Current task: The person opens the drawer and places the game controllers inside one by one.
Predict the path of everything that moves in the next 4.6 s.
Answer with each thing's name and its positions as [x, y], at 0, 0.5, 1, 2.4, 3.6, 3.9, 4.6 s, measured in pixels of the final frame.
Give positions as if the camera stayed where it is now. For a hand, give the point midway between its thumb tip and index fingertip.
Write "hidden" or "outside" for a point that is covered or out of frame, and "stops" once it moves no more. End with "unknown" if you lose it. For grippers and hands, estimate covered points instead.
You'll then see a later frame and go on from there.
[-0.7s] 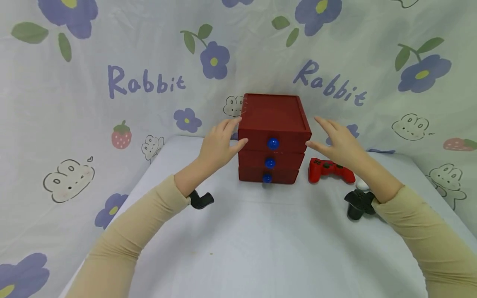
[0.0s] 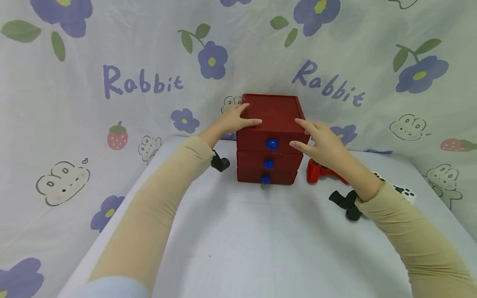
red drawer with blue knob: [273, 142] [273, 142] [273, 142] [271, 146] [273, 160] [274, 164] [274, 172]
right hand: [286, 132] [272, 139] [262, 144] [257, 154] [259, 182] [259, 188] [260, 205]

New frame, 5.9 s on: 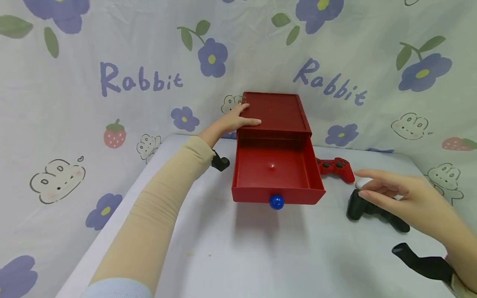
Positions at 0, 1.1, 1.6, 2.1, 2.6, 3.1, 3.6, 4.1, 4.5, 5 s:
black game controller: [377, 208] [377, 208] [377, 208] [377, 208] [376, 210] [371, 207] [373, 199] [381, 187] [385, 171] [380, 151]
right hand: [353, 188] [381, 188] [373, 200] [372, 204] [368, 212] [363, 210] [367, 202] [375, 190] [379, 173] [374, 154]

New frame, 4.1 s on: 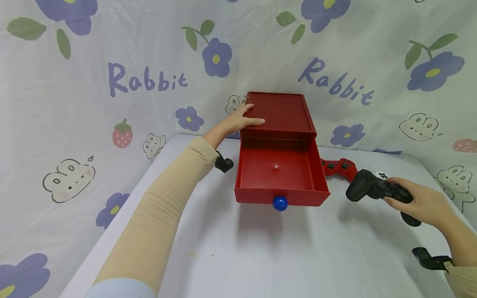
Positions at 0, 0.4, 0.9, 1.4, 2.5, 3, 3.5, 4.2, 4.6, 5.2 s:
black game controller: [385, 190] [388, 173] [382, 153] [362, 136] [300, 130] [286, 139] [279, 147] [277, 156] [275, 159] [276, 160]
right hand: [381, 192] [385, 175] [380, 155] [359, 137] [299, 130] [284, 140] [275, 147] [271, 157] [270, 159] [271, 161]

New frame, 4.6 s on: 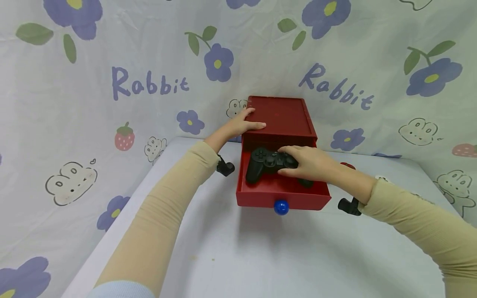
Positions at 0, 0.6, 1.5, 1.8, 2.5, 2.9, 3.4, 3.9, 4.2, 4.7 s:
red drawer with blue knob: [281, 180] [281, 180] [281, 180] [281, 180] [281, 180] [281, 180] [282, 175] [281, 168] [281, 165] [280, 164]
right hand: [272, 162] [272, 164] [286, 167] [289, 184] [269, 216] [270, 213] [272, 205] [270, 190] [269, 183] [268, 180]

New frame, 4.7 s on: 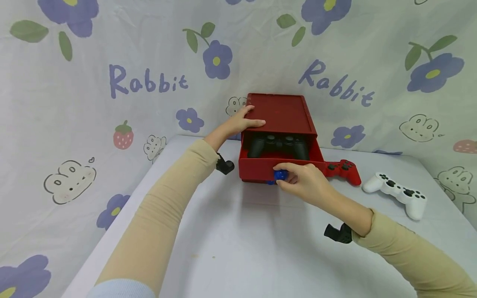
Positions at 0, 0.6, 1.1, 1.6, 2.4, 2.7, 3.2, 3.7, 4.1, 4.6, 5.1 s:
red drawer with blue knob: [280, 161] [280, 152] [278, 148] [279, 145] stops
right hand: [268, 178] [268, 164] [267, 156] [266, 151] [267, 146] [266, 146] [263, 163] [261, 167] [261, 166] [260, 173] [260, 182]

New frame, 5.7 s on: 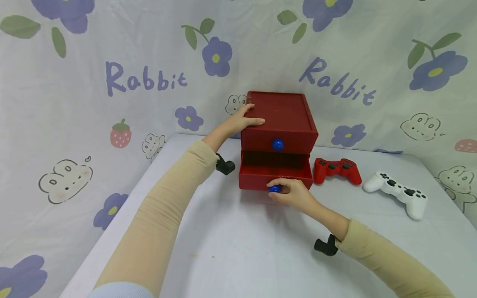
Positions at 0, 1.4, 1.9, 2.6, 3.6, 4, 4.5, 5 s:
red drawer with blue knob: [275, 173] [276, 184] [276, 187] stops
right hand: [261, 193] [262, 218] [262, 222] [268, 220] [319, 157] [324, 143] [326, 145] [325, 154]

